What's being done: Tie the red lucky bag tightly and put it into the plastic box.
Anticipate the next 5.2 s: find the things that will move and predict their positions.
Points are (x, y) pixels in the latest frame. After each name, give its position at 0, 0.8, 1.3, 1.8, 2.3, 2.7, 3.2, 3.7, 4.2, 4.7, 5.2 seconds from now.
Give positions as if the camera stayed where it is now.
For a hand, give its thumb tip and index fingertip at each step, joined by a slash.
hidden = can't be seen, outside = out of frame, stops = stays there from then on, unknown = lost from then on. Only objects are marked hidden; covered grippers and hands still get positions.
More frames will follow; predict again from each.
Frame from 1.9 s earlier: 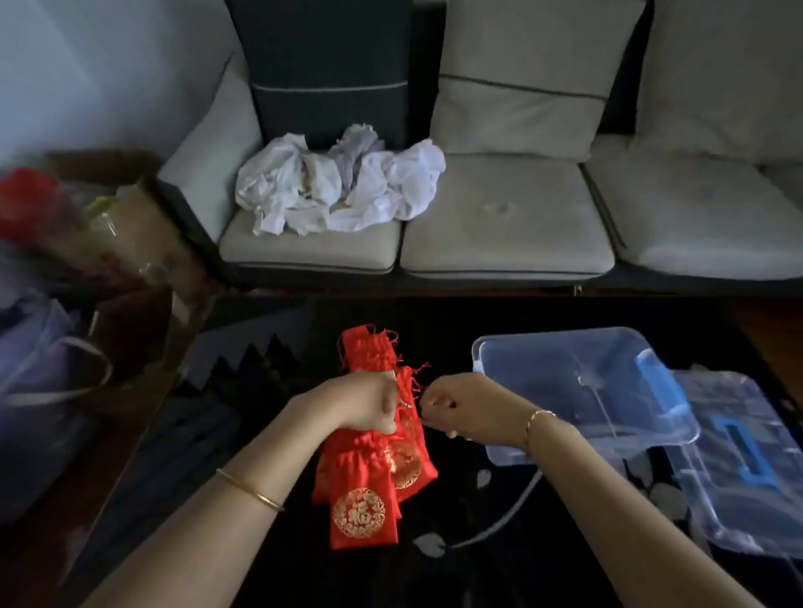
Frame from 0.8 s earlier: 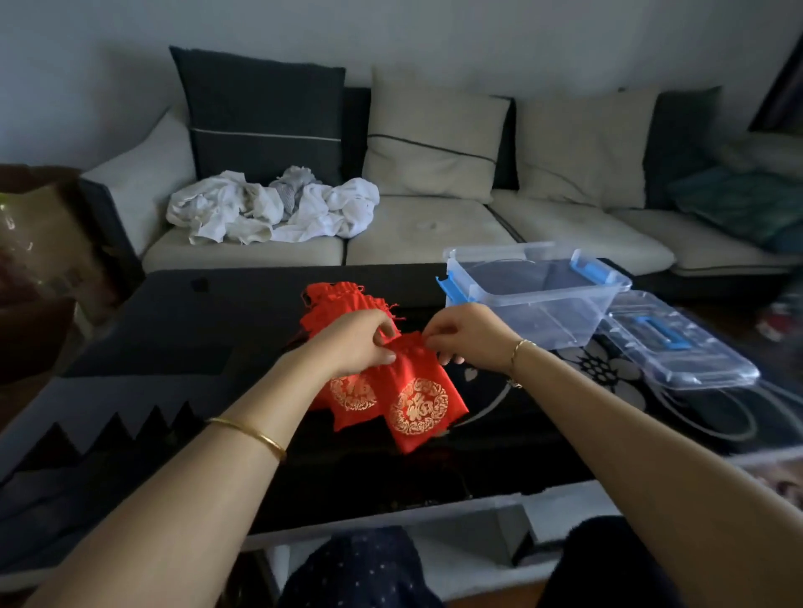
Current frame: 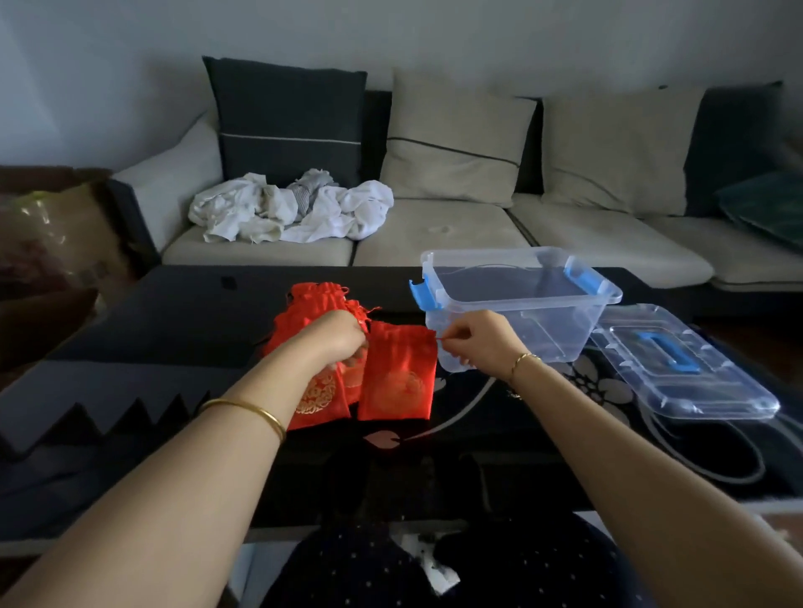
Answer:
red drawstring lucky bag: (399, 371) (414, 358) (416, 358) (394, 374) (404, 382) (392, 372) (396, 393) (410, 371) (393, 373) (415, 383) (421, 377)
left hand: (358, 340)/(367, 352) (347, 309)/(357, 341) (329, 280)/(343, 299) (417, 309)/(421, 312) (413, 303)/(424, 305) (404, 315)/(414, 304) (410, 306)/(425, 276) (386, 298)/(393, 310) (373, 294)/(380, 309) (420, 331)/(421, 337) (402, 319)/(405, 322)
right hand: (448, 341)/(446, 351) (472, 325)/(464, 334) (508, 319)/(496, 326) (410, 269)/(408, 295) (430, 299)/(424, 323) (426, 326)/(420, 348) (407, 321)/(399, 328) (443, 316)/(433, 329) (461, 341)/(452, 356) (427, 299)/(417, 315) (408, 337)/(411, 327)

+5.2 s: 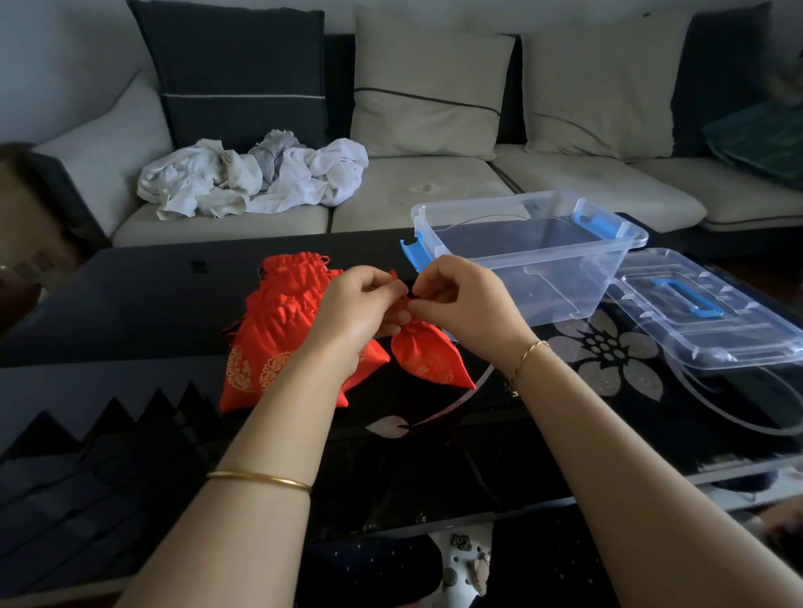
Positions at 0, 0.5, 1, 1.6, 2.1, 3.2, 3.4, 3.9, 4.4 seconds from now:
red drawstring lucky bag: (429, 352) (429, 349) (429, 356) (425, 347) (437, 345) (464, 272) (472, 300) (476, 319) (476, 319)
red drawstring lucky bag: (281, 353) (281, 353) (281, 353) (281, 353) (281, 353) (281, 353) (281, 353) (281, 353) (309, 379)
left hand: (400, 285)/(405, 288) (380, 278)/(381, 272) (426, 294)/(421, 285) (401, 280)/(399, 289) (389, 275)/(395, 283) (437, 249)/(423, 253) (442, 240)/(427, 249) (295, 314)/(278, 289) (286, 328)/(258, 303)
right hand: (410, 306)/(413, 294) (417, 294)/(413, 299) (424, 295)/(420, 304) (431, 295)/(428, 299) (433, 306)/(434, 290) (468, 258)/(487, 267) (480, 268)/(493, 270) (393, 274)/(377, 272) (312, 347)/(329, 354)

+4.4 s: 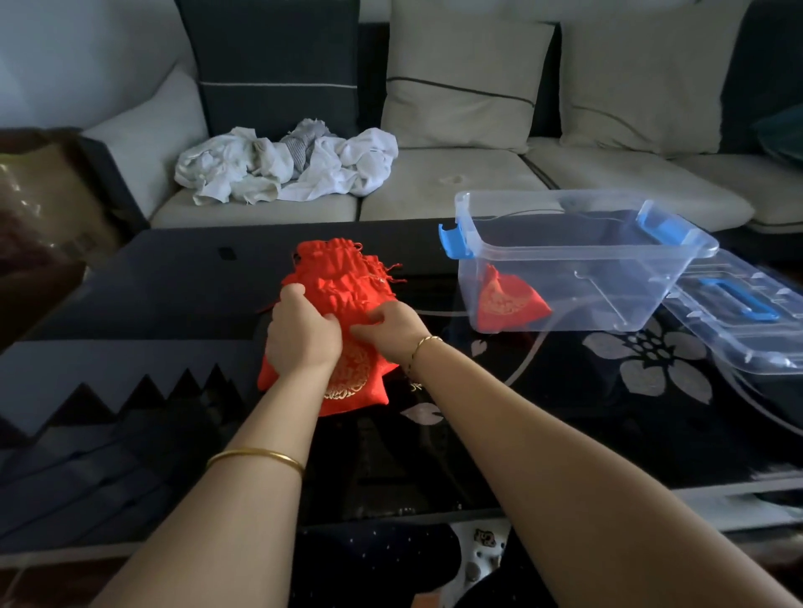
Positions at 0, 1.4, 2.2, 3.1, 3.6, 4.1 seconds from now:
red drawstring lucky bag: (348, 361) (484, 342) (481, 338) (489, 350) (495, 356) (487, 350)
left hand: (323, 311)/(296, 285) (458, 298)/(463, 281) (396, 275)/(399, 278) (455, 220)/(479, 236) (508, 262)/(510, 271) (478, 259)/(483, 258)
right hand: (349, 330)/(365, 338) (540, 265)/(524, 284) (557, 283)/(553, 288) (563, 217)/(552, 241) (541, 210)/(512, 246) (498, 269)/(507, 293)

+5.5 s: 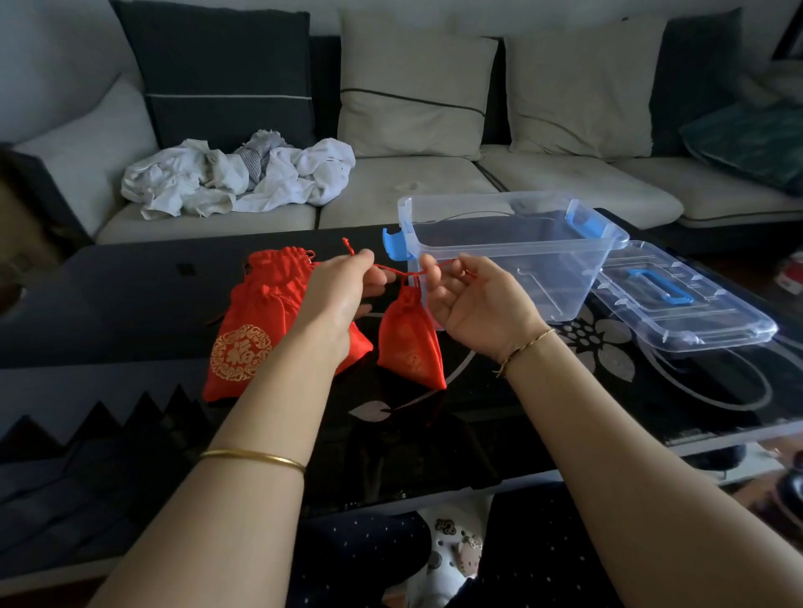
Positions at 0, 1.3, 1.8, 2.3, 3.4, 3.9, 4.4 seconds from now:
red drawstring lucky bag: (410, 341) (416, 350) (406, 349) (408, 348) (417, 341) (444, 279) (437, 252)
left hand: (368, 255)/(380, 276) (400, 274)/(409, 280) (392, 275)/(400, 282) (414, 275)/(417, 270) (384, 272)/(393, 279) (390, 242)/(391, 231) (373, 235)/(381, 225)
right hand: (447, 261)/(454, 270) (402, 302)/(410, 288) (402, 290)/(400, 290) (423, 285)/(429, 291) (460, 315)/(443, 296) (463, 269)/(459, 263) (451, 251)/(462, 255)

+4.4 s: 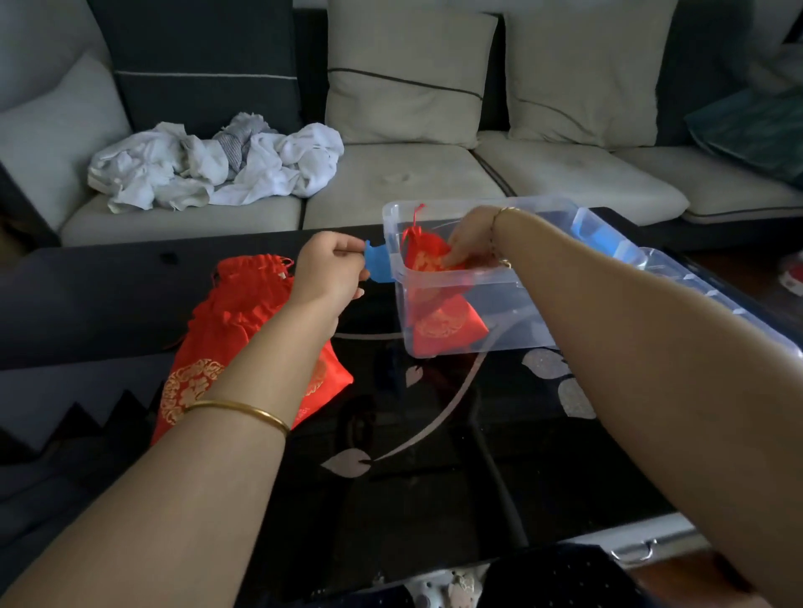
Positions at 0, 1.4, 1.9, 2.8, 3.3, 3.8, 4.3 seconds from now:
red drawstring lucky bag: (428, 266) (430, 355) stops
red drawstring lucky bag: (198, 380) (245, 383) (394, 370) (403, 377) (400, 376) (393, 355) (387, 386)
left hand: (353, 253)/(362, 241) (226, 341)/(189, 310) (379, 343)/(374, 303) (342, 334)/(347, 339) (308, 306)/(313, 331) (295, 264)/(310, 283) (416, 308)/(416, 317)
right hand: (444, 267)/(456, 272) (237, 345)/(240, 352) (415, 355)/(399, 350) (460, 330)/(446, 328) (479, 311)/(474, 336) (503, 299)/(500, 311) (416, 264)/(400, 298)

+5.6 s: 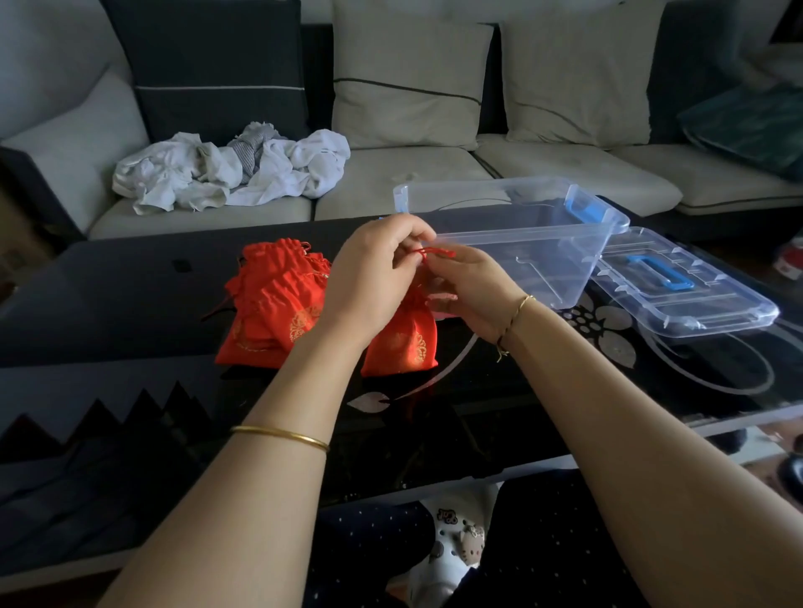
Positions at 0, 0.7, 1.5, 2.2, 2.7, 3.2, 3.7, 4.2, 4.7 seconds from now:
red drawstring lucky bag: (405, 336) (404, 333) (402, 339) (404, 338) (409, 326) (414, 331) (423, 328) (425, 303) (453, 169)
left hand: (414, 253)/(431, 233) (371, 254)/(385, 266) (422, 273)/(421, 277) (400, 264)/(407, 270) (392, 252)/(398, 241) (421, 272)/(419, 268) (398, 270)/(400, 281) (397, 251)/(406, 253) (389, 207)/(396, 205)
right hand: (421, 259)/(409, 264) (447, 246)/(446, 260) (425, 229)/(418, 252) (408, 285)/(409, 275) (418, 270)/(420, 285) (422, 277)/(424, 280) (442, 283)/(442, 289) (430, 327)/(441, 317) (463, 169)/(473, 184)

